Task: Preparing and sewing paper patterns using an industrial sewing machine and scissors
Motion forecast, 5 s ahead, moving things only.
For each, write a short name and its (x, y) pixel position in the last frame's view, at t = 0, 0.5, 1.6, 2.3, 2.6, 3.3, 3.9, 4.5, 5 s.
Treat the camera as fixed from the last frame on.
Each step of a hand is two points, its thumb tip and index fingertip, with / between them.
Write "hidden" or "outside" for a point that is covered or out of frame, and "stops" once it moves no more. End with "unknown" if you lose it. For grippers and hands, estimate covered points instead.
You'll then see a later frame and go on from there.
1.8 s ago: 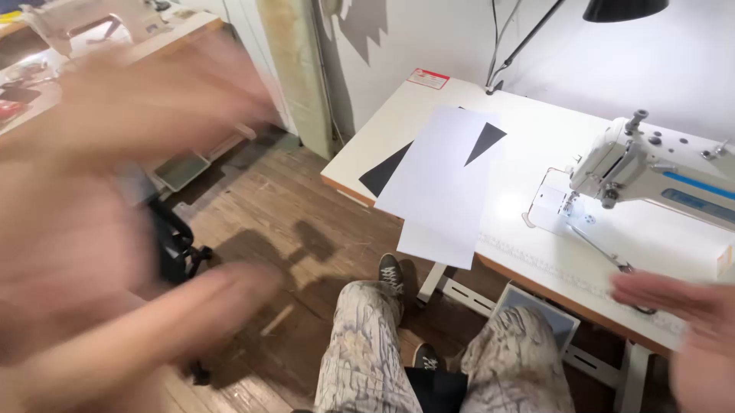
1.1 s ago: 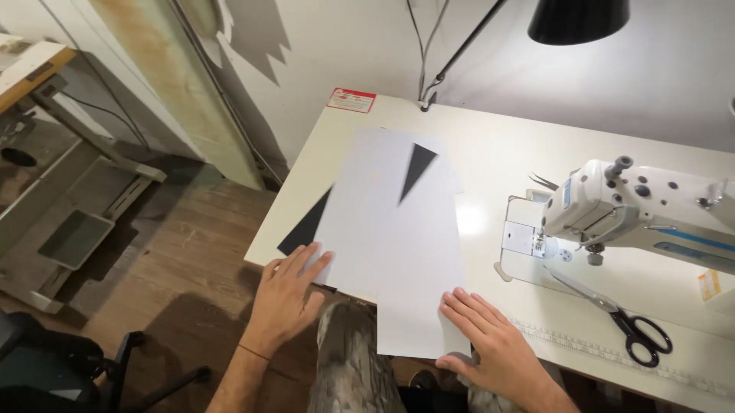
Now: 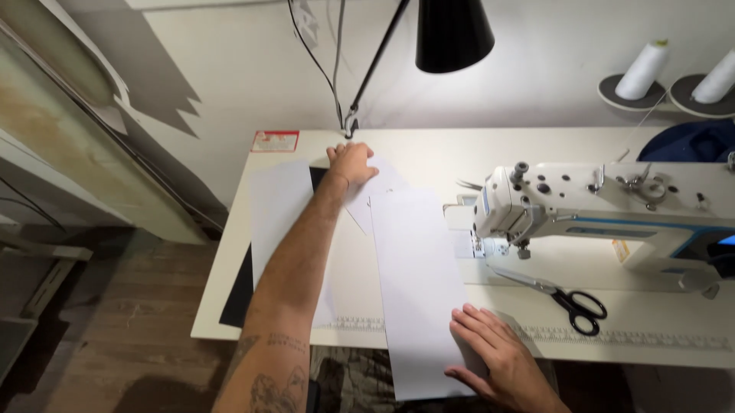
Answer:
long white sheet: (418, 289) (438, 262) (438, 262) (438, 262) (438, 262) (410, 269) (405, 297) (385, 272) (408, 274)
small white piece with two metal eyelets: (377, 186) (377, 170) (386, 340) (429, 320) (438, 312) (513, 325) (589, 348) (561, 347) (504, 321)
black-handled scissors: (558, 295) (558, 295) outside hidden hidden hidden hidden hidden outside
left hand: (376, 172)/(371, 157) (362, 147)/(358, 142) (358, 320)/(351, 310) (419, 292)/(415, 291) (438, 270)/(438, 273) (432, 394)/(413, 319) (369, 265)/(380, 254) (365, 174)/(352, 190) (401, 243)/(391, 226)
right hand: (445, 372)/(451, 324) (441, 365)/(447, 315) outside unknown

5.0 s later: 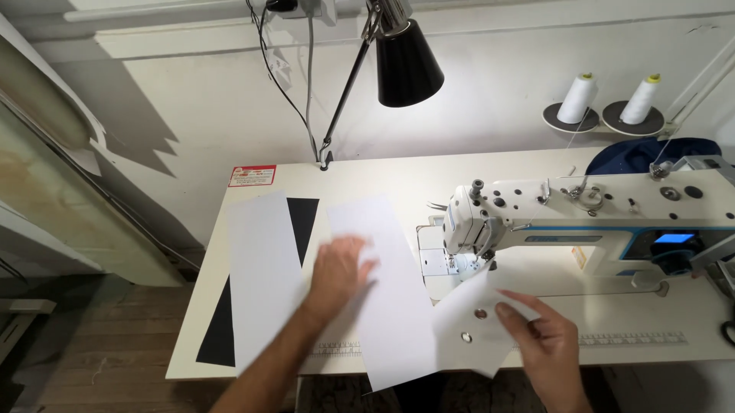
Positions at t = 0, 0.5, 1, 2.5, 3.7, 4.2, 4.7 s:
long white sheet: (385, 289) (373, 265) (368, 275) (368, 275) (368, 275) (376, 275) (388, 271)
small white piece with two metal eyelets: (473, 324) (394, 309) (422, 316) (395, 325) (394, 325) (393, 327) (400, 326)
left hand: (377, 262)/(367, 247) (373, 280)/(376, 261) (348, 281)/(357, 264) (363, 311)/(354, 292) (363, 315)/(351, 291) (364, 314)/(353, 280) (374, 314)/(377, 286)
right hand: (499, 311)/(495, 294) (394, 357)/(380, 345) (437, 292)/(431, 286) (420, 317)/(423, 309) (420, 325)/(428, 293) (421, 324)/(429, 292) (430, 328)/(429, 303)

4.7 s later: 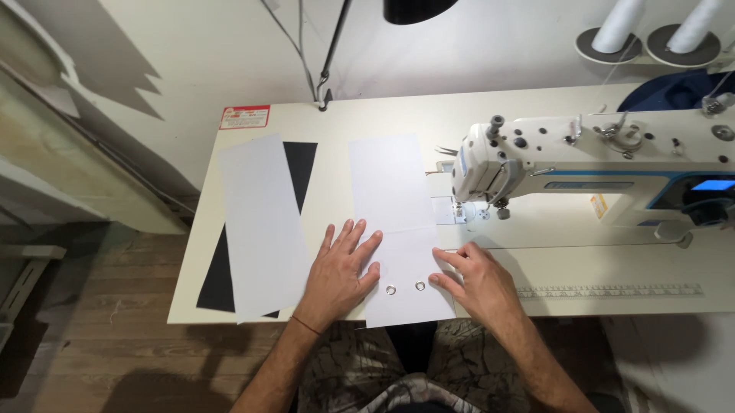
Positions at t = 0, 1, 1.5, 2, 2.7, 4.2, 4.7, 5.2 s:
long white sheet: (395, 218) (431, 201) (434, 203) (442, 195) (438, 201) (431, 201) stops
small white piece with two metal eyelets: (405, 275) (526, 221) (542, 219) (545, 208) (537, 217) (511, 225) (515, 219) (518, 214)
left hand: (378, 263)/(382, 234) (405, 252)/(409, 224) (408, 249)/(413, 220) (409, 239)/(420, 213) stops
right hand: (436, 277)/(436, 252) (462, 268)/(458, 237) (466, 261)/(462, 232) (466, 259)/(469, 230) (469, 259)/(468, 231) (463, 258)/(460, 235) stops

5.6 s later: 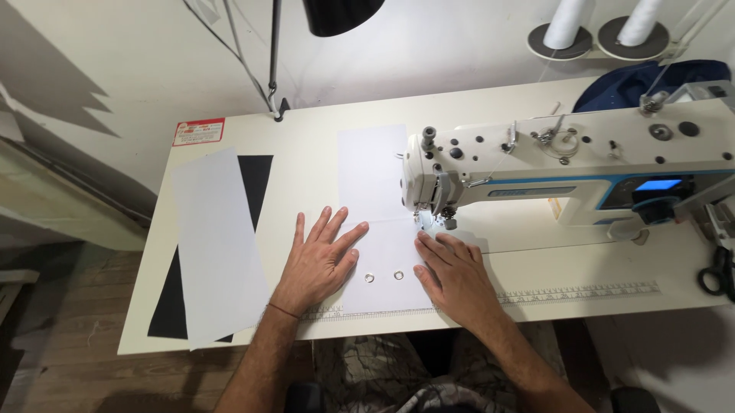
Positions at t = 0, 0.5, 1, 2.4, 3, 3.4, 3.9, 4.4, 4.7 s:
small white piece with two metal eyelets: (384, 266) (392, 268) (411, 278) stops
white sewing thread: hidden hidden hidden (432, 220) (422, 233) (435, 214) (416, 235) (418, 240) (423, 244)
left hand: (357, 252)/(369, 227) (389, 271)/(390, 234) (414, 269)/(415, 237) (439, 226)/(425, 221) (421, 231)/(413, 239) (434, 212)/(422, 229) (413, 242)/(407, 255) (414, 244)/(412, 227) (428, 240)/(430, 235)
right hand: (417, 270)/(415, 246) (418, 270)/(416, 247) (418, 271)/(414, 245) (487, 274)/(485, 268) (480, 269)/(479, 257) (464, 235)/(460, 229) (421, 232)/(414, 221) (423, 241)/(417, 241) (416, 287)/(404, 291)

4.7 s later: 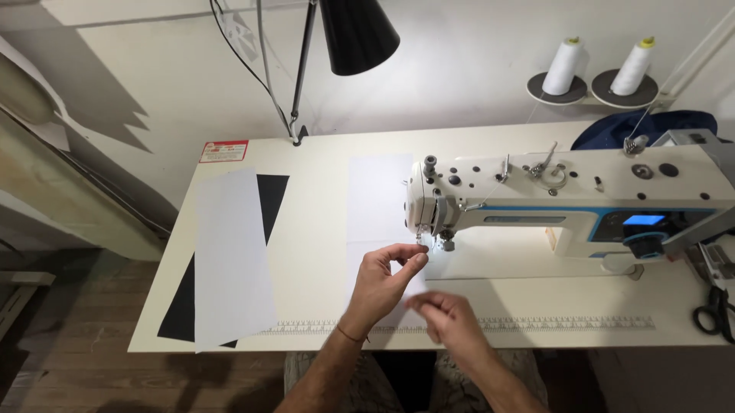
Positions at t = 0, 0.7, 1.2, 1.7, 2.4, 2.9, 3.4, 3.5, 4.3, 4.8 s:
black-handled scissors: (713, 301) (713, 301) (713, 301) (713, 301) (713, 301) (713, 301) (727, 299) (729, 304) (530, 392) (516, 371)
white sewing thread: (421, 262) (433, 289) (426, 244) (427, 241) (417, 239) (462, 306) (481, 317) (482, 319) (478, 316) (479, 314)
left hand: (425, 257)/(428, 253) (432, 294)/(433, 291) (428, 245)/(426, 242) (424, 243)/(421, 245) (410, 234)/(412, 235) (455, 303)/(449, 299) (477, 328)/(477, 317) (478, 326)/(476, 318) (476, 313)/(466, 313) (478, 313)/(469, 312)
right hand: (413, 304)/(401, 306) (474, 295)/(464, 285) (433, 246)/(425, 256) (430, 244)/(437, 256) (415, 250)/(412, 252) (479, 301)/(469, 320) (712, 314)/outside (715, 323)/(727, 350) (530, 402)/outside (503, 382)/outside

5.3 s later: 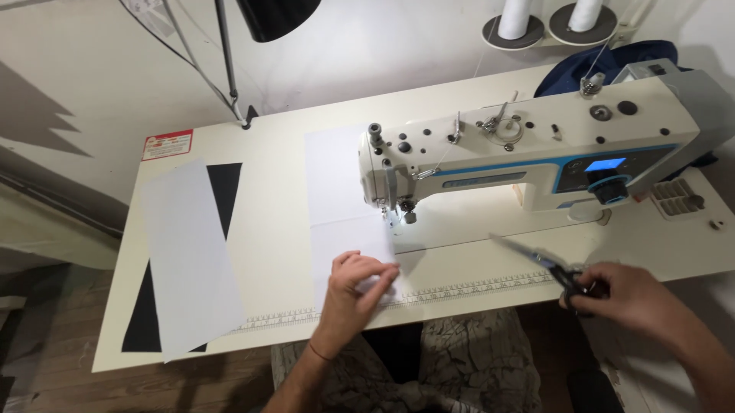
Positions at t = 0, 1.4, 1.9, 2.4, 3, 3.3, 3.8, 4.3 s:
black-handled scissors: (556, 271) (517, 231) stops
white sewing thread: (397, 267) (376, 232) (378, 229) (382, 234) (384, 231) (384, 210) stops
left hand: (396, 276)/(397, 271) (371, 234)/(371, 231) (371, 234)/(371, 231) (375, 240)/(374, 230) (379, 237)/(374, 235) (379, 210)/(377, 218) (383, 213)/(385, 210) (383, 212)/(373, 222)
right hand: (569, 303)/(571, 301) (384, 235)/(385, 229) (390, 233)/(385, 228) (392, 240)/(410, 238) (395, 234)/(392, 233) (422, 200)/(437, 223) (417, 208)/(432, 221) (415, 208)/(432, 220)

